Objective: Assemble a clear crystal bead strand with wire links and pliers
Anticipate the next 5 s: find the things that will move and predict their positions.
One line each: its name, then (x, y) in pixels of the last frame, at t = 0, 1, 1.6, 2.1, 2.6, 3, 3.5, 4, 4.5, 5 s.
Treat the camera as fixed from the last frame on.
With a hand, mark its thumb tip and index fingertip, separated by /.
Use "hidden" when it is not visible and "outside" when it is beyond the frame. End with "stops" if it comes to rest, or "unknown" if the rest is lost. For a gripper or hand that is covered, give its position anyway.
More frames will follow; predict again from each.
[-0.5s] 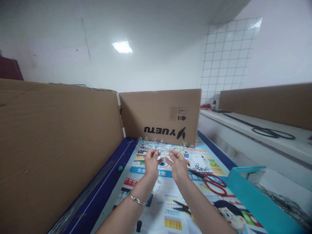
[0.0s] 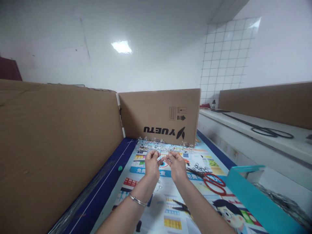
yellow-handled pliers: (185, 209) (185, 209) (185, 209) (185, 209) (185, 209) (185, 209) (185, 209) (185, 209) (179, 203) (184, 190)
thin wire link with clear bead: (163, 156) (164, 156) (163, 156) (161, 159) (179, 165) (181, 178) (178, 163) (165, 149) (169, 148) (167, 168)
left hand: (158, 151)/(157, 153) (159, 151)/(157, 154) (159, 153)/(157, 155) (157, 152)/(159, 151) (177, 172)/(176, 169) (178, 178)/(182, 181) (175, 161)/(180, 162) (164, 149)/(167, 149) (166, 149)/(170, 147) (166, 167)/(171, 169)
right hand: (170, 152)/(170, 153) (170, 152)/(169, 154) (167, 154)/(166, 155) (161, 161)/(160, 165) (175, 165)/(174, 167) (177, 174)/(179, 182) (174, 182)/(176, 193) (201, 229)/(191, 209) (192, 216)/(181, 202) (185, 195)/(181, 187)

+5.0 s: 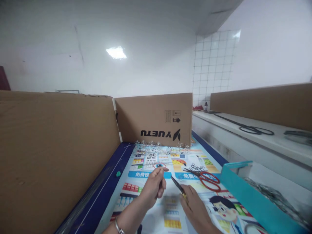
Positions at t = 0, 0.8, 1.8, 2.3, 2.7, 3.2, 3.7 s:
yellow-handled pliers: (181, 189) (182, 194) (178, 194) (179, 196) (179, 196) (179, 202) (180, 203)
thin wire link with clear bead: (165, 168) (169, 190) (164, 191) (162, 192) (164, 188) (159, 185) (158, 185)
left hand: (164, 167)/(168, 169) (171, 190)/(175, 195) (171, 197)/(171, 199) (168, 203)/(170, 202) (166, 199)/(167, 200) (158, 189)/(161, 191) (160, 189)/(160, 188)
right hand: (182, 194)/(179, 186) (180, 194)/(178, 194) (183, 191)/(180, 189) (184, 192)/(181, 192) (180, 198)/(181, 196) (180, 213)/(174, 198) (181, 194)/(181, 202)

